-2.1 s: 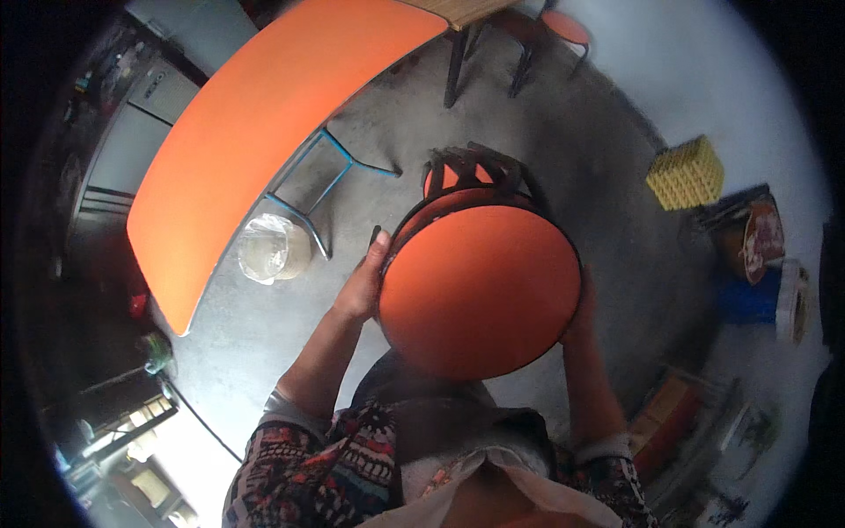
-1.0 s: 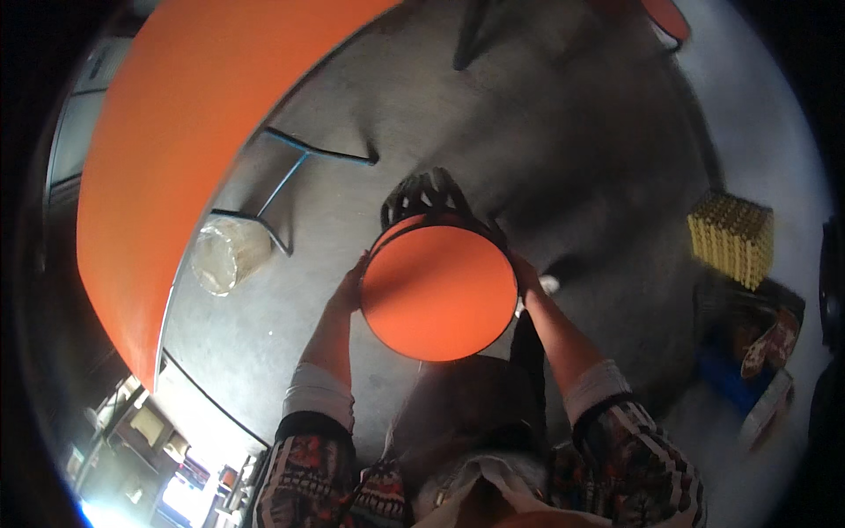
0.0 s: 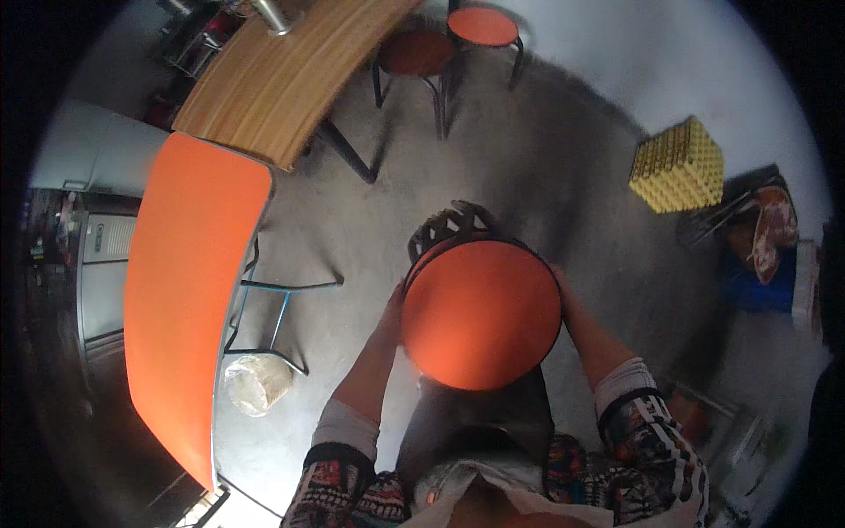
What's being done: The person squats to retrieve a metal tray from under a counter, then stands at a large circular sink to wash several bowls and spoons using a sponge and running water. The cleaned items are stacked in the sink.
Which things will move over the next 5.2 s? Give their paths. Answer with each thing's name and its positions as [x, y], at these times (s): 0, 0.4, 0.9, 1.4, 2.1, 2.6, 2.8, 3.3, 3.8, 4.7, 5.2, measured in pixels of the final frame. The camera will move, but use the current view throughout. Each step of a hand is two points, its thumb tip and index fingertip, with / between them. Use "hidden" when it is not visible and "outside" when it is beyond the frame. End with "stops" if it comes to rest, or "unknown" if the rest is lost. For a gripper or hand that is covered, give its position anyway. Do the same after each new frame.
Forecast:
stack of orange round stools: [481, 312] [495, 171] [480, 120] [472, 123] [472, 123] [472, 123] [472, 123] [472, 123] [472, 123] hidden hidden
left hand: [402, 279]/[428, 278] [419, 189]/[438, 191] [393, 165]/[404, 175] [400, 232]/[393, 232] [374, 234]/[368, 239] [617, 187]/[605, 187] [657, 202]/[646, 198] [624, 410]/[623, 401] [524, 476]/[530, 467] outside outside
right hand: [536, 256]/[523, 263] [531, 165]/[519, 174] [500, 141]/[498, 153] [558, 206]/[557, 206] [550, 430]/[552, 426] [581, 474]/[575, 475] [560, 473]/[551, 472] [402, 369]/[396, 359] [382, 335]/[382, 333] [369, 462]/[374, 465] outside

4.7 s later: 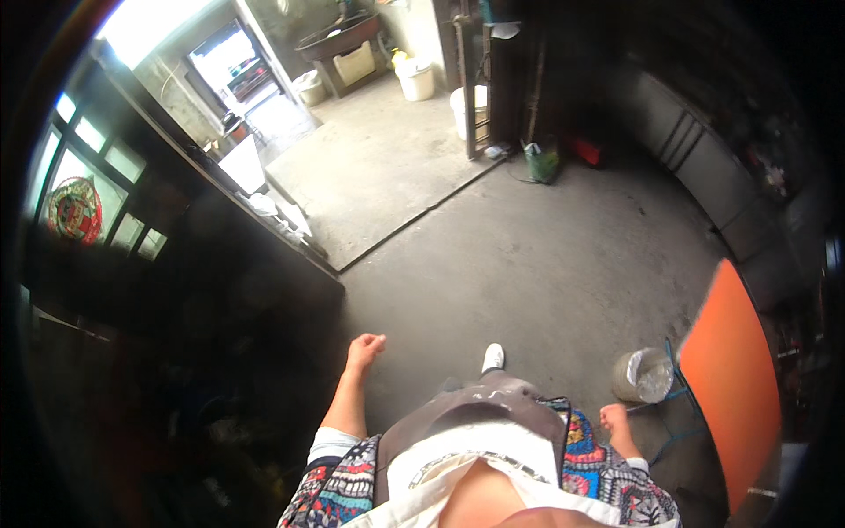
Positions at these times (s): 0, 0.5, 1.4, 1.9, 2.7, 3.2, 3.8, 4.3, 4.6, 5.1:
left hand: [382, 337]/[381, 343] [346, 331]/[346, 336] [325, 196]/[326, 197] [330, 142]/[331, 147] [357, 67]/[356, 72] [373, 42]/[373, 45] [360, 60]/[359, 63] [351, 80]/[351, 80] [330, 63]/[329, 67] [346, 52]/[346, 56]
right hand: [602, 411]/[600, 415] [520, 237]/[522, 234] [485, 113]/[482, 114] [448, 80]/[449, 82] [476, 67]/[476, 69] [485, 76]/[484, 77] [459, 39]/[460, 40] [424, 36]/[425, 37] [383, 37]/[383, 39] [361, 46]/[361, 48]

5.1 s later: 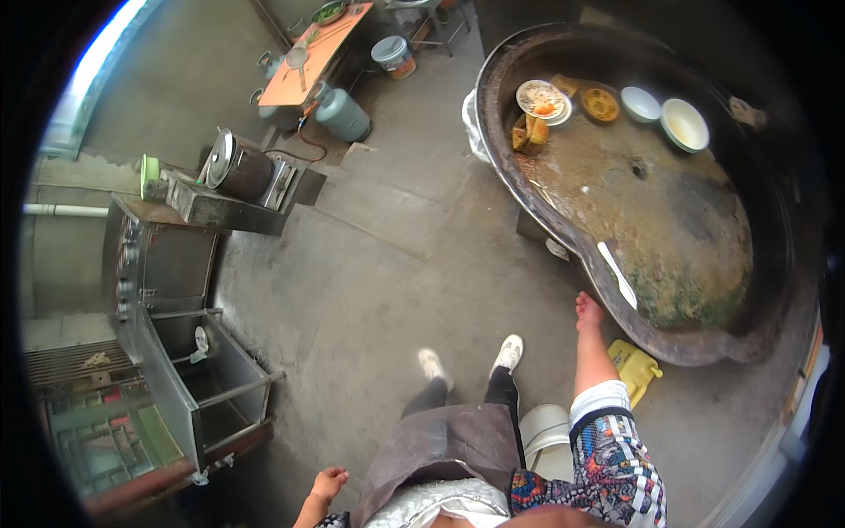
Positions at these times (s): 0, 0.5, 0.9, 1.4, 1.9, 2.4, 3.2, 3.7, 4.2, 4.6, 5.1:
stained white rectangular lid: [582, 282] [567, 329] [551, 369] [602, 411] [584, 340] [515, 361] stops
left hand: [346, 473]/[344, 471] [347, 433]/[346, 428] [335, 396]/[337, 391] [362, 402]/[362, 396] [387, 358]/[390, 352] [331, 267]/[338, 263] [271, 269]/[280, 264] [292, 274]/[300, 270] [297, 274]/[303, 271] [300, 269]/[306, 266] [315, 258]/[321, 255]
right hand: [591, 291]/[587, 291] [587, 298]/[588, 297] [563, 375]/[564, 375] [621, 402]/[635, 405] [600, 362]/[604, 357] [650, 248]/[647, 245] [583, 183]/[583, 179] [577, 194]/[584, 190] [573, 207]/[584, 201] [565, 214]/[577, 207] [560, 249]/[567, 246]

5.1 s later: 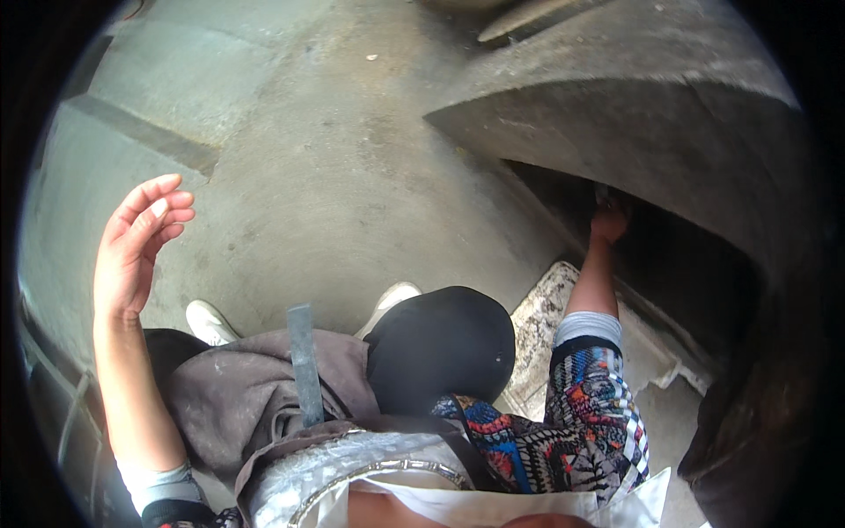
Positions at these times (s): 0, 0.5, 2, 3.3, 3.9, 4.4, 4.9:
round metal sieve: [613, 195] [609, 213] [633, 240] stops
left hand: [163, 200]/[177, 179] [213, 173]/[225, 162] unknown
right hand: [601, 197]/[608, 197] [594, 232]/[600, 235] [613, 249]/[617, 253] [617, 258]/[622, 261] [617, 253]/[622, 255] stops

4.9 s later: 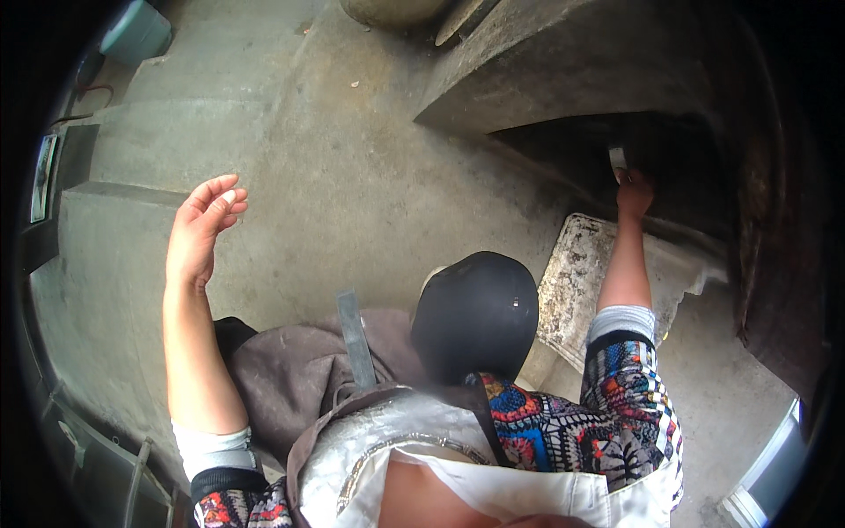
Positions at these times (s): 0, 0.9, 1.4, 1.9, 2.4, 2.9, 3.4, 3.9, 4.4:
round metal sieve: [635, 154] [641, 154] [642, 157] [642, 152] [644, 154] [626, 155] [573, 153] [560, 186] outside
right hand: [621, 169]/[627, 170] [625, 165]/[631, 169] [624, 166]/[630, 170] [627, 167]/[632, 171] [627, 166]/[633, 169] [613, 174]/[620, 176] [550, 185]/[563, 182] [559, 241]/[566, 235] [513, 18]/[530, 4]

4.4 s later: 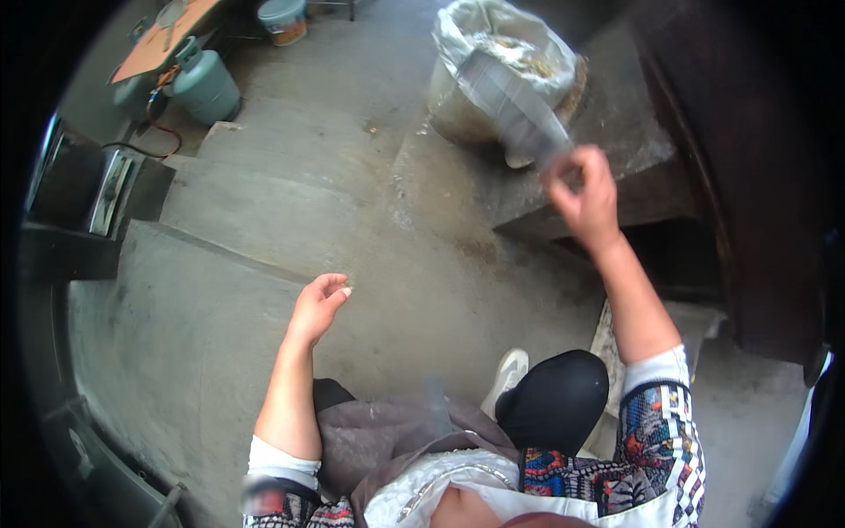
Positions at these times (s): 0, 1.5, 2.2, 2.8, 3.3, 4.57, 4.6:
round metal sieve: [515, 108] [538, 18] [544, 13] outside [525, 6] [440, 12] [425, 27]
left hand: [345, 292]/[343, 279] [316, 311]/[305, 295] [316, 311]/[306, 293] [317, 311]/[306, 292] [319, 312]/[308, 292] [322, 308]/[310, 286] [323, 308]/[310, 285]
right hand: [554, 178]/[567, 167] [573, 25]/[558, 30] [577, 29]/[560, 32] [556, 24]/[563, 18] [556, 12]/[561, 7] [500, 58]/[500, 57] [488, 76]/[489, 77]

